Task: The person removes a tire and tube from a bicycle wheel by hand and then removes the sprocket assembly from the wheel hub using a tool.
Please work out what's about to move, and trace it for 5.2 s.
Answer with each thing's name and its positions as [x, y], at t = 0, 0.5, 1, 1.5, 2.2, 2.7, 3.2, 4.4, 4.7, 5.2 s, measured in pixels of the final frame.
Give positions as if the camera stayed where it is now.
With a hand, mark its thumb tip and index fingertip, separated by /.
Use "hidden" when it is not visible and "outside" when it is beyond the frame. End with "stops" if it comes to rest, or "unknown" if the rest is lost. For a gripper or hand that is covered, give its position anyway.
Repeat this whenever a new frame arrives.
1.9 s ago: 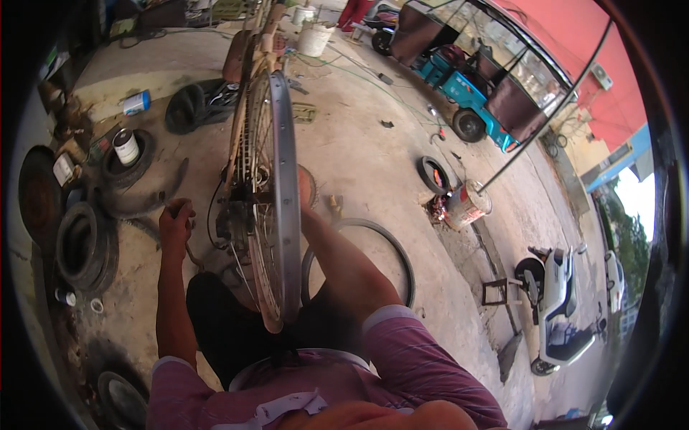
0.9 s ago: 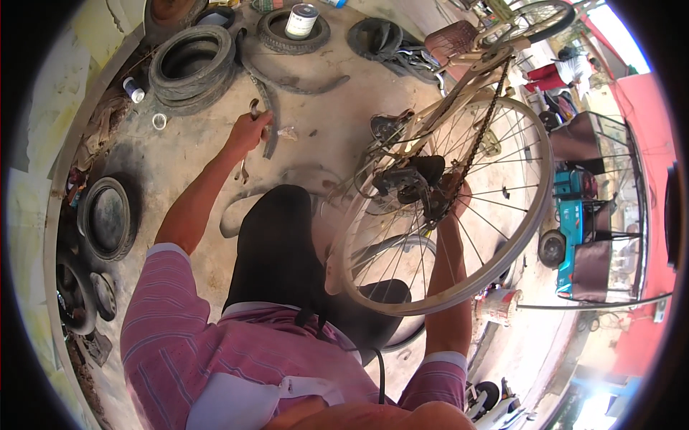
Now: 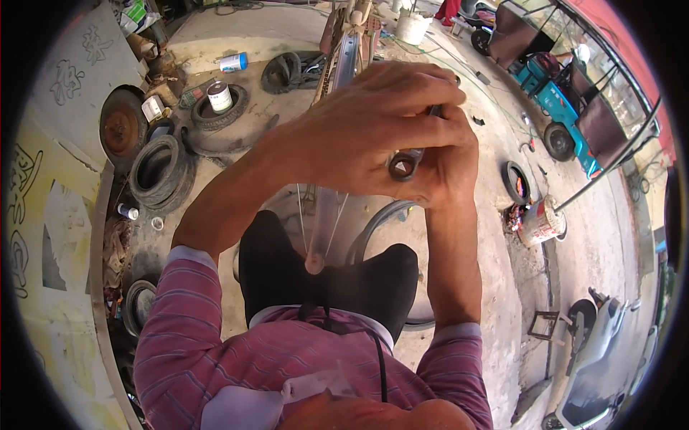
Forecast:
bent metal ring wrench: [422, 134] [388, 232] [379, 255] [384, 205] [375, 188] [367, 183] [358, 175] [392, 134] [366, 199] [374, 117]
small silver axle nut: hidden hidden hidden hidden [364, 146] [364, 146] [360, 145] [356, 132] [358, 143] [368, 149]
left hand: [415, 186]/[456, 128] [294, 111]/[298, 120] [317, 111]/[310, 120] [321, 116]/[318, 128] [304, 116]/[302, 126] [311, 122]/[307, 131] [303, 123]/[301, 130] [308, 124]/[300, 129] stops
right hand: [448, 106]/[427, 91] [387, 226]/[377, 224] [373, 260]/[368, 261] [378, 217]/[385, 196] [360, 194]/[368, 168] [363, 197]/[371, 173] [350, 178]/[353, 172] [392, 141]/[402, 132] [362, 231]/[373, 233] [372, 97]/[376, 97]

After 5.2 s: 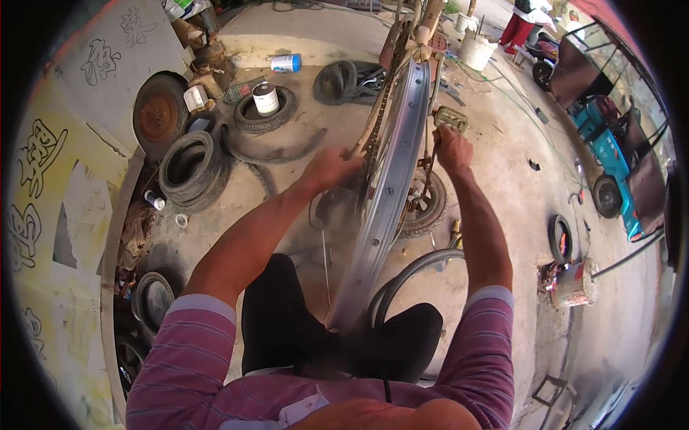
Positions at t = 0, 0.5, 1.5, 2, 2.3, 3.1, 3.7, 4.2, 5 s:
bent metal ring wrench: [433, 161] [419, 264] [420, 269] [424, 173] [455, 194] [426, 188] [424, 228] [440, 171] [442, 215]
right hand: [434, 137]/[439, 138] [421, 288]/[438, 294] [415, 302]/[425, 298] [429, 158]/[428, 153] [471, 186]/[473, 182] [421, 187]/[425, 174] [435, 217]/[413, 220] [455, 180]/[440, 175] [422, 196]/[424, 190]

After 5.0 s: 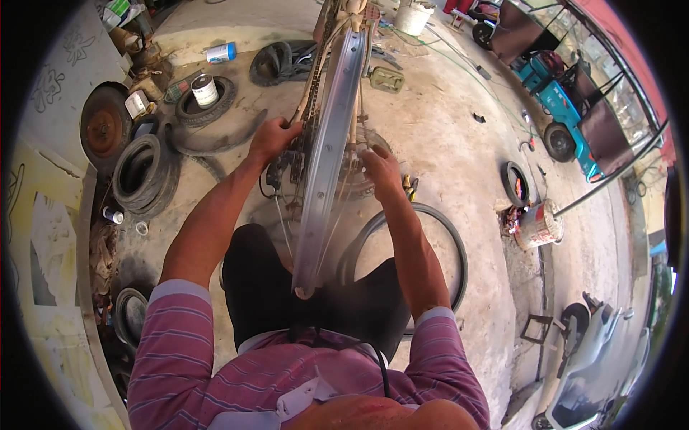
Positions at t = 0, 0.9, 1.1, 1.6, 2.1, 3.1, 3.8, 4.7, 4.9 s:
bent metal ring wrench: [385, 167] [370, 167] [373, 168] [372, 171] [368, 170] [375, 180] stops
right hand: [363, 152]/[364, 147] [359, 156]/[360, 170] [358, 159]/[356, 168] [362, 161]/[358, 174] [359, 158]/[356, 174] [363, 161]/[361, 163] stops

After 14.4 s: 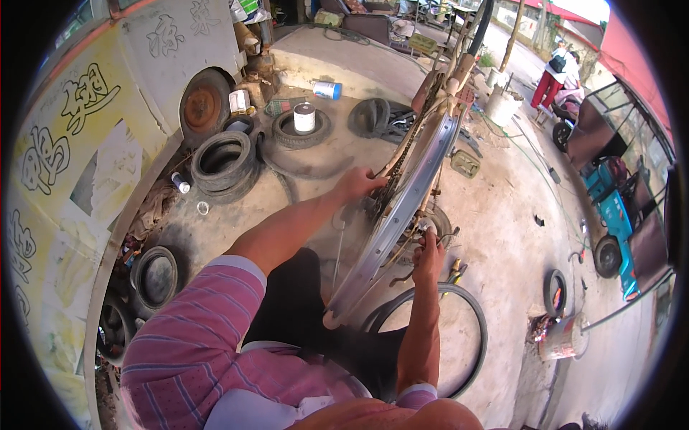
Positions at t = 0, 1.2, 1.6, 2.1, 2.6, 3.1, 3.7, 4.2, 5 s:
bent metal ring wrench: [426, 255] [430, 253] [428, 254] [431, 253] [432, 252] [393, 299] hidden hidden hidden
left hand: [386, 181]/[371, 185] [386, 181]/[371, 186] [387, 181]/[371, 186] [386, 181]/[372, 185] [385, 180]/[373, 186] [376, 180]/[368, 185] [381, 179]/[372, 184] [382, 181]/[370, 186] [362, 173]/[361, 180]
right hand: [430, 231]/[426, 234] [429, 231]/[427, 236] [428, 234]/[425, 236] [429, 233]/[426, 234] [430, 235]/[430, 233] [390, 286]/[389, 290] [378, 293]/[380, 297] [415, 235]/[418, 222] [420, 232]/[421, 218]

